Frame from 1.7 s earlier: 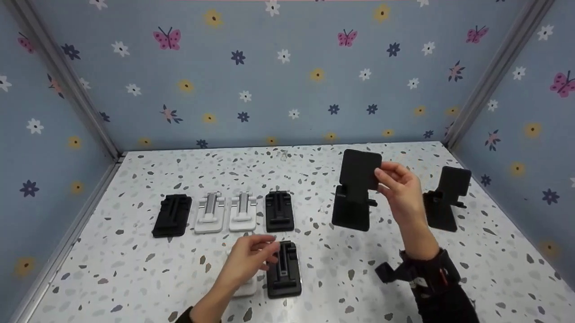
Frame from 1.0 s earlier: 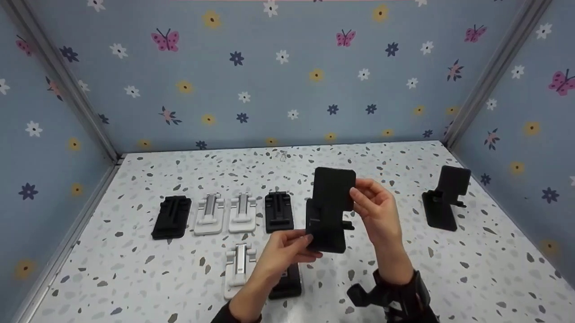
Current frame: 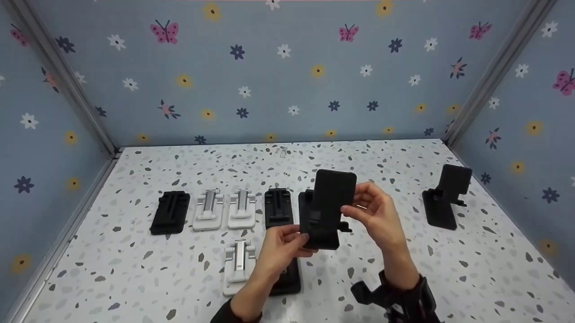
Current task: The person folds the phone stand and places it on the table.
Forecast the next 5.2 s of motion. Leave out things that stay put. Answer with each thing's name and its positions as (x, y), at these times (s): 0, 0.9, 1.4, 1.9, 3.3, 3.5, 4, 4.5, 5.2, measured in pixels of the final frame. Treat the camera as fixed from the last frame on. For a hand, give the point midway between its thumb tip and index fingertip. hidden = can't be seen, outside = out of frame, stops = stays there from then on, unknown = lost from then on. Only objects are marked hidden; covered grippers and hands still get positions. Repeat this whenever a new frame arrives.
black folding phone stand: (325, 209) (321, 209) (324, 213) (323, 213) (313, 217) (309, 214) (313, 213) stops
left hand: (303, 228) (302, 227) (306, 230) (302, 229) (295, 223) (291, 221) (295, 221) (297, 222) (297, 218)
right hand: (338, 199) (331, 192) (335, 190) (340, 182) (324, 211) (317, 219) (322, 220) (333, 187) (324, 198)

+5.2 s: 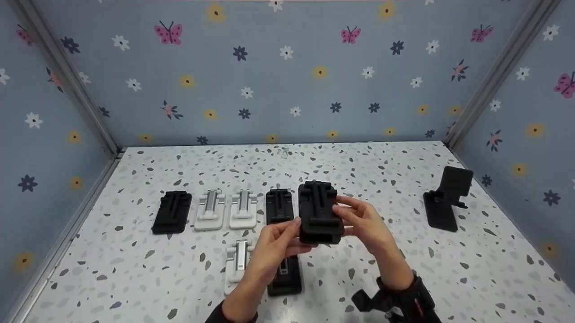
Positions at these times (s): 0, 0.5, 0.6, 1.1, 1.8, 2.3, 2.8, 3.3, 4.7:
black folding phone stand: (319, 212) (320, 212) (320, 212) (313, 214) (245, 227) (212, 249) (202, 265) stops
black folding phone stand: (447, 199) (447, 199) (447, 199) (447, 199) (447, 199) (448, 199) (448, 199) (444, 201) (361, 208)
left hand: (298, 218) (297, 220) (297, 221) (289, 222) (223, 237) (187, 259) (176, 276) (174, 284) (279, 223)
right hand: (326, 199) (326, 199) (325, 200) (329, 197) (430, 160) (462, 172) (456, 176) (448, 179) (376, 180)

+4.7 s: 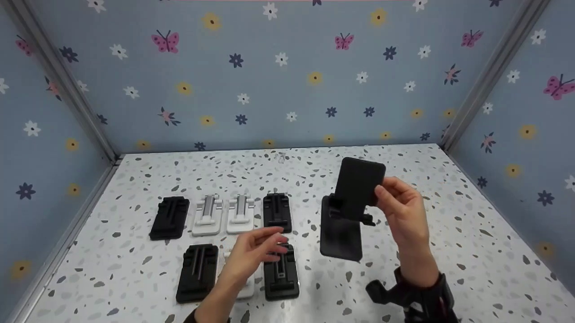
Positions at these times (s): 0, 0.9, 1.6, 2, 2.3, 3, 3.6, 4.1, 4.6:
black folding phone stand: (349, 209) (330, 214) (329, 217) (329, 219) (329, 220) (327, 219) (319, 222) (312, 225) (309, 221)
left hand: (275, 227) (309, 235) (309, 235) (310, 236) (310, 237) (309, 235) (301, 232) (296, 228) (293, 225)
right hand: (369, 182) (339, 196) (333, 200) (331, 196) (333, 194) (348, 171) (339, 189) (325, 215) (316, 233)

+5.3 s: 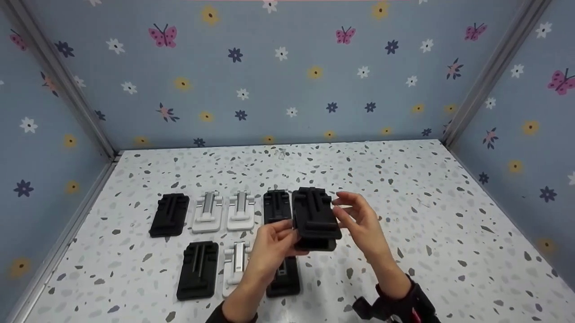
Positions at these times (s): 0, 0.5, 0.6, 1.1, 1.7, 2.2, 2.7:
black folding phone stand: (315, 218) (318, 220) (318, 220) (318, 219) (308, 226) (244, 235) (166, 257)
left hand: (297, 221) (298, 222) (298, 222) (294, 221) (284, 231) (220, 243) (139, 265)
right hand: (329, 197) (319, 208) (320, 208) (320, 207) (310, 214) (324, 213) (360, 198)

